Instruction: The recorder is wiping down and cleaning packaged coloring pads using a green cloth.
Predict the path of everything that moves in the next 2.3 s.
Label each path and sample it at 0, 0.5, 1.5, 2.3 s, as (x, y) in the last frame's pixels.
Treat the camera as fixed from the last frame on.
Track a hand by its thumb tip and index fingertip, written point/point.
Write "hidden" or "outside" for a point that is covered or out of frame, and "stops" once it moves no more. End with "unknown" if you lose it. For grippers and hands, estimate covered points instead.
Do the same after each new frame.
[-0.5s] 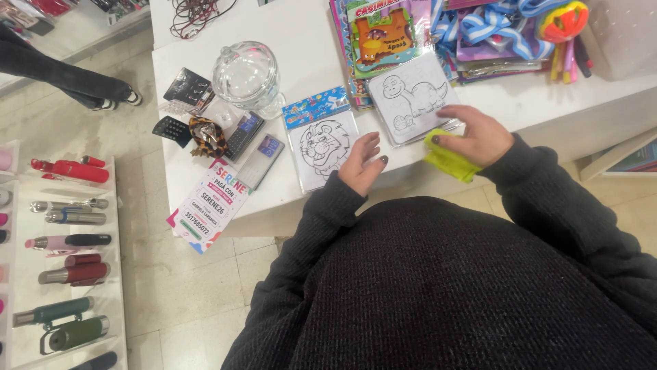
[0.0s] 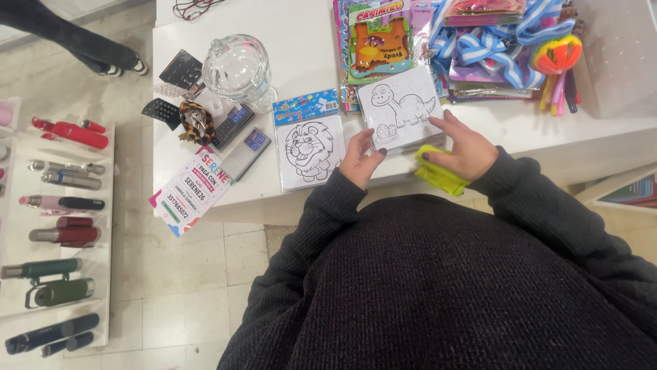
dinosaur coloring pad: (400, 107) (401, 114) (388, 106) (368, 105)
left hand: (382, 153)/(371, 132) (380, 140)/(365, 124) (373, 130)/(370, 114) (348, 129)/(345, 113)
right hand: (429, 159)/(431, 118) (434, 164)/(434, 124) (433, 165)/(436, 129) (433, 161)/(439, 130)

